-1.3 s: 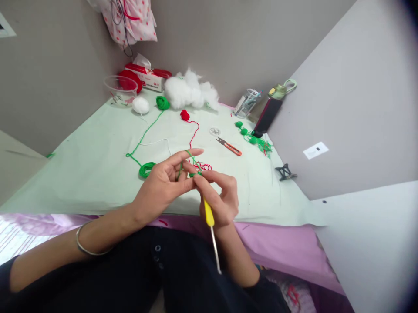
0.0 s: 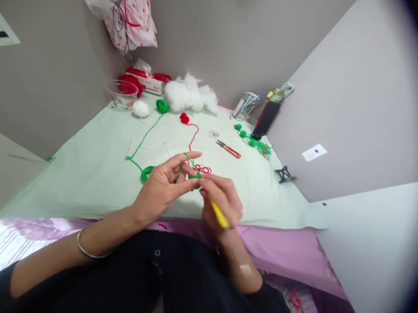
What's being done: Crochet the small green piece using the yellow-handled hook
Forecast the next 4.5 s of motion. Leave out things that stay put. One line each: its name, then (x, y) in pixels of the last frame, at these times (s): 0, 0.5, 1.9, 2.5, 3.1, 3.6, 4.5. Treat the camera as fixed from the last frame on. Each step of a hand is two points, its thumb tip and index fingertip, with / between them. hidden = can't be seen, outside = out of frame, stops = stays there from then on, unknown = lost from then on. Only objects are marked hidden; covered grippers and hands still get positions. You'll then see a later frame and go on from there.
yellow-handled crochet hook: (219, 216) (240, 190) (250, 197) (244, 213) (249, 185) (244, 183) (244, 188)
small green crocheted piece: (195, 178) (198, 181) (196, 179) (197, 178) (197, 181) (199, 178) (206, 187)
left hand: (203, 179)/(201, 155) (206, 176)/(208, 159) (200, 180)/(206, 167) (199, 181)/(206, 162) (202, 174)/(206, 156) (211, 182)/(212, 162) (211, 186)/(214, 162)
right hand: (204, 189)/(198, 180) (214, 179)/(204, 173) (223, 188)/(211, 182) (217, 194)/(209, 184) (233, 181)/(223, 178) (225, 178)/(217, 175) (220, 181)/(213, 176)

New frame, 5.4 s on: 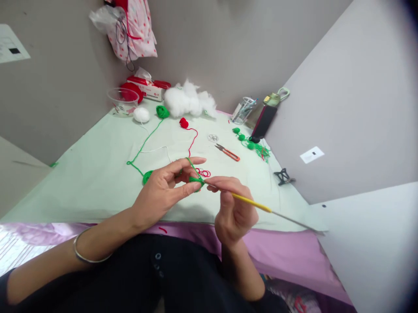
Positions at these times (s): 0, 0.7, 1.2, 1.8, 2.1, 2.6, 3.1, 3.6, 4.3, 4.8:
yellow-handled crochet hook: (250, 202) (230, 208) (242, 186) (249, 188) (249, 184) (245, 184) (250, 198) (240, 208) (245, 180) (243, 181)
small green crocheted piece: (197, 182) (200, 186) (202, 188) (195, 185) (199, 189) (199, 189) (195, 185) (197, 186) (195, 189) (202, 189)
left hand: (204, 183)/(204, 160) (207, 182)/(209, 161) (206, 186)/(210, 166) (204, 188)/(206, 166) (205, 190)/(208, 171) (205, 189)/(207, 167) (202, 186)/(206, 166) (202, 181)/(208, 167) stops
right hand: (221, 191)/(212, 185) (209, 187)/(204, 179) (221, 180)/(214, 177) (227, 185)/(218, 183) (233, 182)/(223, 183) (230, 180)/(219, 181) (225, 189)/(214, 187) (218, 193)/(210, 187) (234, 177)/(224, 180) (230, 178)/(221, 179)

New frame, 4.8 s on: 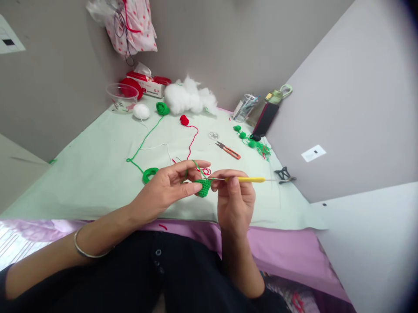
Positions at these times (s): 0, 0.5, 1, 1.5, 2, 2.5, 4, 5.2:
yellow-handled crochet hook: (245, 179) (249, 180) (252, 189) (252, 203) (253, 193) (225, 218) (241, 189) (247, 183)
small green crocheted piece: (203, 187) (201, 187) (197, 185) (197, 185) (199, 188) (194, 184) (200, 185) (197, 183)
right hand: (232, 175)/(222, 176) (235, 177)/(224, 179) (228, 184)/(216, 183) (225, 192)/(215, 186) (229, 188)/(219, 187) (204, 196)/(196, 188) (222, 181)/(214, 178) (228, 180)/(219, 181)

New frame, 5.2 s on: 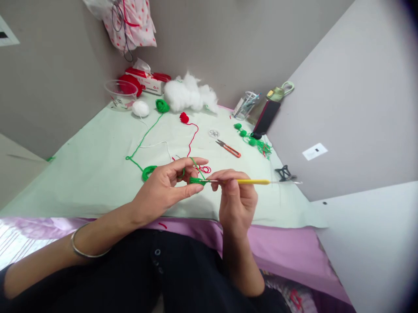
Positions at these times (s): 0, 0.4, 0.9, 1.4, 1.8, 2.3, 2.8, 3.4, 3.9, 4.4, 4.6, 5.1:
yellow-handled crochet hook: (249, 182) (222, 225) (241, 186) (244, 179) (244, 176) (232, 215) (239, 191) (238, 186) (246, 180) (247, 209) (249, 198) (246, 204)
left hand: (205, 186)/(208, 163) (206, 181)/(209, 161) (207, 180)/(212, 165) (207, 185)/(213, 166) (205, 183)/(210, 166) (204, 182)/(206, 160) (208, 178)/(210, 160) (206, 182)/(212, 166) (204, 184)/(208, 172) stops
right hand: (229, 178)/(219, 179) (205, 193)/(202, 187) (221, 178)/(211, 176) (230, 175)/(219, 177) (233, 173)/(223, 175) (207, 191)/(198, 184) (218, 180)/(208, 175) (220, 177)/(212, 174) (228, 177)/(217, 178) (222, 194)/(212, 187) (223, 189)/(214, 183) (219, 191)/(208, 186)

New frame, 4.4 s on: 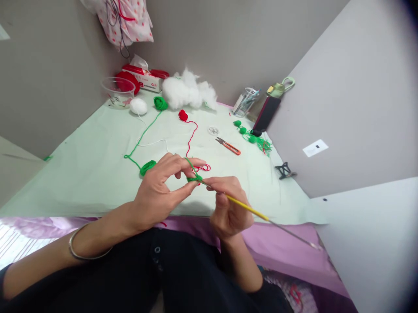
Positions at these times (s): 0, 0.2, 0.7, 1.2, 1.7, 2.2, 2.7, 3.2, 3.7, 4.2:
yellow-handled crochet hook: (247, 207) (249, 196) (245, 202) (212, 219) (246, 185) (247, 178) (247, 181) (244, 182) (251, 184) (245, 203)
small green crocheted piece: (195, 179) (195, 179) (196, 178) (199, 182) (198, 180) (196, 181) (198, 183) (204, 185) (198, 180) (200, 182)
left hand: (197, 179)/(205, 170) (198, 180)/(204, 169) (200, 179)/(207, 169) (205, 182)/(206, 157) (203, 175)/(209, 159) (200, 177)/(208, 162) (205, 180)/(212, 159) (206, 181)/(214, 164) (203, 179)/(208, 165) (204, 176)/(208, 161)
right hand: (221, 192)/(211, 185) (222, 187)/(213, 181) (218, 188)/(207, 183) (201, 187)/(197, 181) (226, 178)/(215, 176) (227, 176)/(219, 177) (231, 176)/(221, 176) (224, 176)/(216, 174) (228, 179)/(217, 176) (221, 185)/(213, 179)

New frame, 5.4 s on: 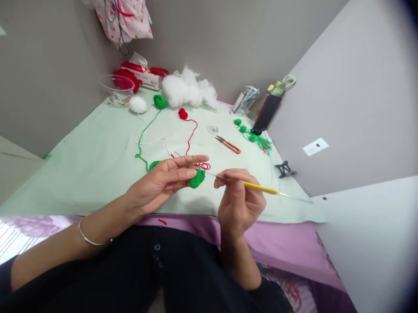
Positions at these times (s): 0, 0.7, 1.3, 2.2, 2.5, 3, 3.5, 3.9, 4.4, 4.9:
yellow-handled crochet hook: (255, 187) (250, 179) (245, 173) (242, 186) (262, 168) (254, 184) (244, 169) (228, 185) (229, 161) (237, 176)
small green crocheted piece: (197, 177) (195, 177) (199, 182) (196, 168) (205, 160) (208, 162) (203, 173) (187, 168) (186, 172) (183, 168)
left hand: (203, 172)/(208, 160) (201, 170)/(207, 161) (203, 178)/(209, 162) (197, 169)/(203, 155) (208, 160)/(215, 156) (215, 152)/(217, 138) (206, 166)/(215, 149) (194, 156)/(200, 150) (189, 166)/(198, 149) (187, 168)/(194, 150)
right hand: (230, 179)/(220, 175) (231, 173)/(223, 171) (231, 171)/(221, 172) (218, 175)/(209, 172) (235, 160)/(221, 159) (227, 168)/(220, 160) (224, 164)/(215, 161) (207, 169)/(201, 160) (215, 158)/(204, 159) (212, 172)/(199, 165)

